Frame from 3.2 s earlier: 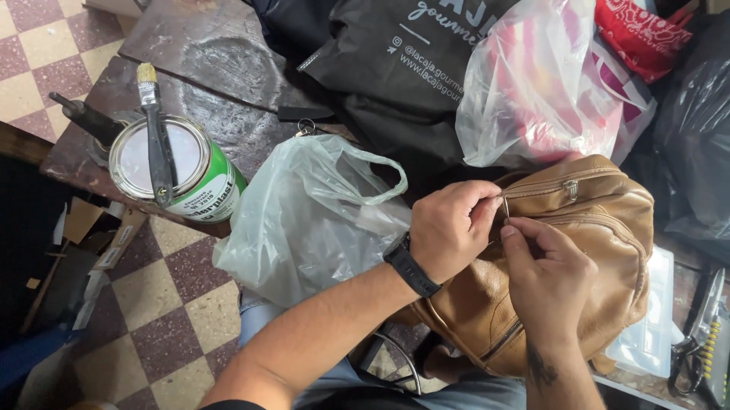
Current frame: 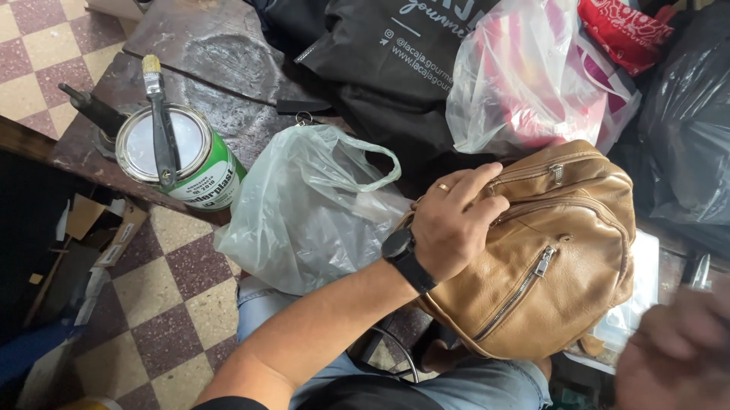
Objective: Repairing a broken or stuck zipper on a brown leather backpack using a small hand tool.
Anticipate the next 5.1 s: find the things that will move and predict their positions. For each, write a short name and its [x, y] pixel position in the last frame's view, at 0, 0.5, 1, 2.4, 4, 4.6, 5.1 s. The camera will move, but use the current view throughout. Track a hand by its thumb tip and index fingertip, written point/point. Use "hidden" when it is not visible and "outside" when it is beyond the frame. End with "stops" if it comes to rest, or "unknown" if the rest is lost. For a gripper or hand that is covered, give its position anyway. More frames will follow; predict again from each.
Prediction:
brown leather backpack: [536, 251] [533, 247] [537, 245] [527, 258] [533, 257] [548, 267] [548, 267]
sewing needle with thread: hidden [500, 194] [496, 194] [499, 196] hidden [537, 237] hidden
left hand: [490, 192]/[500, 201] [489, 184]/[490, 187] [486, 177]/[485, 183] [484, 197]/[488, 193] [472, 180]/[467, 184] [501, 236]/[517, 227] [535, 193]/[542, 195]
right hand: outside [499, 215]/[504, 204] [501, 216]/[502, 205] [502, 164]/[492, 168] [673, 346]/[699, 330] [533, 251]/[529, 244] [534, 210]/[531, 195]

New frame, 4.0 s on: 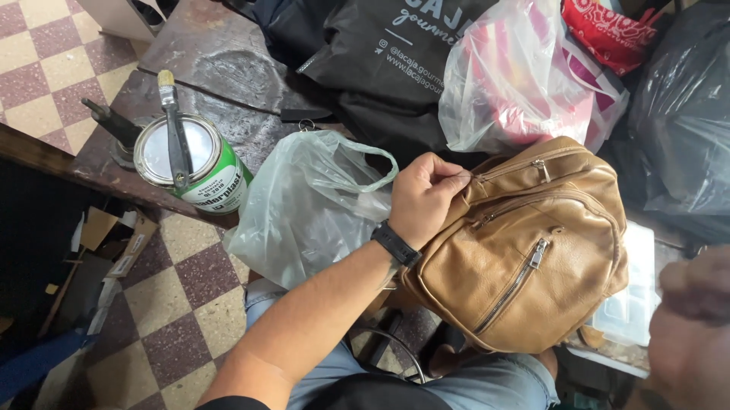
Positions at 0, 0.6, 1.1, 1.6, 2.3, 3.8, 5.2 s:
left hand: [466, 177]/[462, 180] [494, 227]/[509, 218] [523, 184]/[530, 186] [514, 175]/[521, 158] [491, 187]/[503, 190] [516, 180]/[519, 182] [505, 133]/[510, 143]
right hand: [666, 331]/[688, 312] [525, 240]/[522, 234] [523, 201]/[521, 187] [509, 188]/[500, 192] [523, 185]/[513, 191] [517, 189]/[509, 191] [565, 192]/[541, 211]

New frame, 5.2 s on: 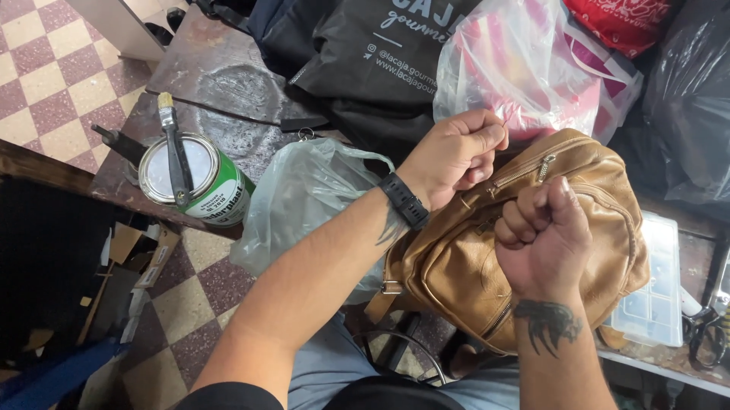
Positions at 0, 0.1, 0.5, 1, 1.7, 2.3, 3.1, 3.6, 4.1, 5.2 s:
left hand: [501, 129]/[506, 138] [500, 128]/[505, 138] [498, 128]/[503, 140] [514, 186]/[538, 158] [519, 158]/[530, 159] [471, 148]/[478, 156] [491, 176]/[493, 177] [485, 181]/[492, 179] [463, 146]/[466, 148] [519, 186]/[514, 175]
right hand: [566, 186]/[542, 207] [565, 189]/[542, 210] [571, 196]/[545, 209] [549, 177]/[548, 182] [532, 170]/[536, 162] [541, 193]/[532, 186] [550, 218]/[542, 202] [509, 185]/[498, 188] [550, 183]/[532, 189] [545, 160]/[541, 173]

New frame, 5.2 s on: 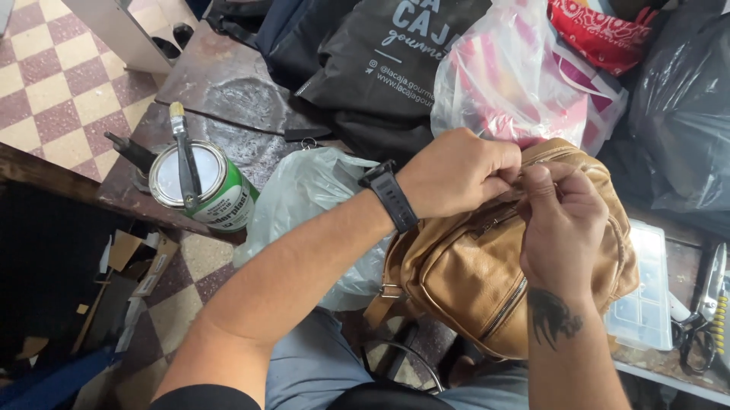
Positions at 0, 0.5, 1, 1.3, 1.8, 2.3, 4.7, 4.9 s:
black-handled metal scissors: [704, 310] [704, 310] [704, 310] [704, 310] [704, 310] [704, 310] hidden [594, 240]
left hand: [511, 190]/[505, 179] [515, 182]/[507, 179] [497, 182]/[506, 180] [508, 164]/[530, 148] [456, 159]/[442, 166] [497, 129]/[477, 157] [478, 143]/[485, 152] [486, 142]/[493, 152]
right hand: [533, 165]/[531, 178] [516, 186]/[508, 182] [499, 165]/[490, 164] [502, 170]/[488, 172] [544, 218]/[537, 215] [580, 156]/[568, 177] unknown

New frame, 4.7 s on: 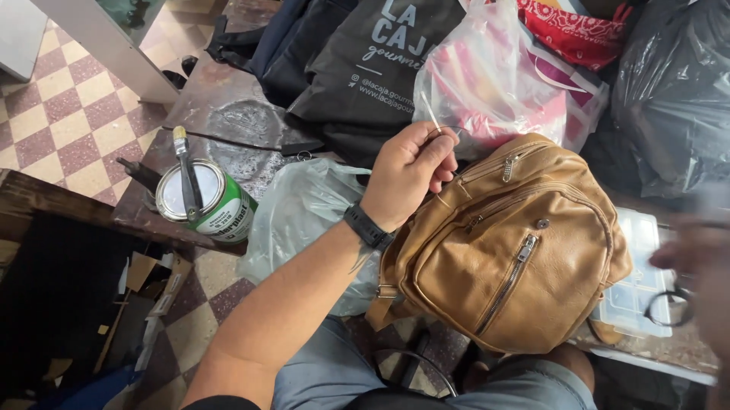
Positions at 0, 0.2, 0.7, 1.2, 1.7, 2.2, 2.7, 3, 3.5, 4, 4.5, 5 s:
sewing needle with thread: [431, 114] [438, 107] [450, 114] [422, 156] [398, 192] [394, 198] [426, 184] [443, 176] [443, 169] [439, 169] [442, 169] [458, 168]
black-handled metal scissors: hidden [569, 225] [535, 203] [635, 229] [699, 246] [687, 285] stops
small white lighter: hidden hidden hidden hidden hidden hidden [530, 239] [465, 203] [458, 200] [461, 200] [458, 198] [478, 207]
left hand: [448, 140]/[455, 148] [454, 138]/[462, 148] [460, 144]/[468, 148] [419, 141]/[430, 144] [395, 221]/[398, 240] [406, 222]/[398, 231] [404, 196]/[421, 195] [439, 186]/[447, 179] [441, 179]/[455, 179] [437, 178]/[453, 183] [437, 180]/[454, 183] [460, 183]/[460, 181]

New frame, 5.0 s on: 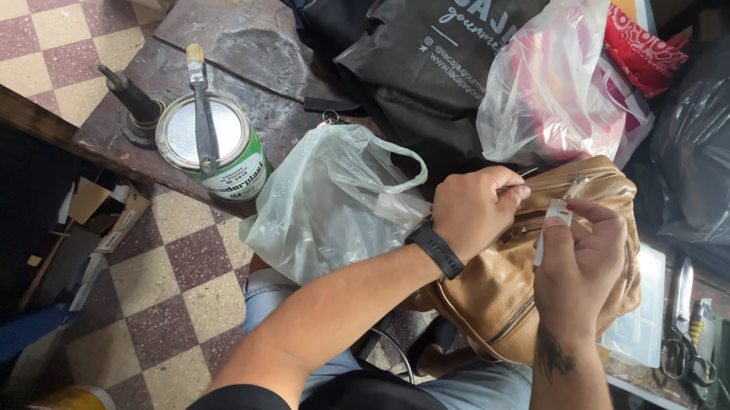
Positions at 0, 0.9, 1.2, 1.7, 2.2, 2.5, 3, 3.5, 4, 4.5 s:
sewing needle with thread: [526, 173] [505, 171] [506, 173] [516, 176] [516, 175] [504, 164] [495, 169] [504, 171] [502, 164] [525, 172]
small white lighter: [553, 224] [526, 211] [525, 210] [541, 221] [554, 237] [532, 229] [518, 214] [519, 216] [559, 249] [629, 300]
left hand: [527, 191]/[522, 187] [494, 190]/[508, 183] [494, 196]/[508, 187] [521, 193]/[515, 186] [525, 182]/[509, 190] [501, 182]/[511, 180] [494, 186]/[504, 183] [499, 188]/[510, 184] [510, 179]/[516, 188] [518, 180]/[518, 184]
right hand: [559, 220]/[558, 223] [531, 209]/[539, 197] [528, 208]/[539, 198] [544, 212]/[558, 202] [562, 232]/[574, 213] [538, 224]/[544, 198] [525, 214]/[532, 197] [532, 211]/[541, 199] [572, 243]/[582, 231] [663, 288]/[675, 283]

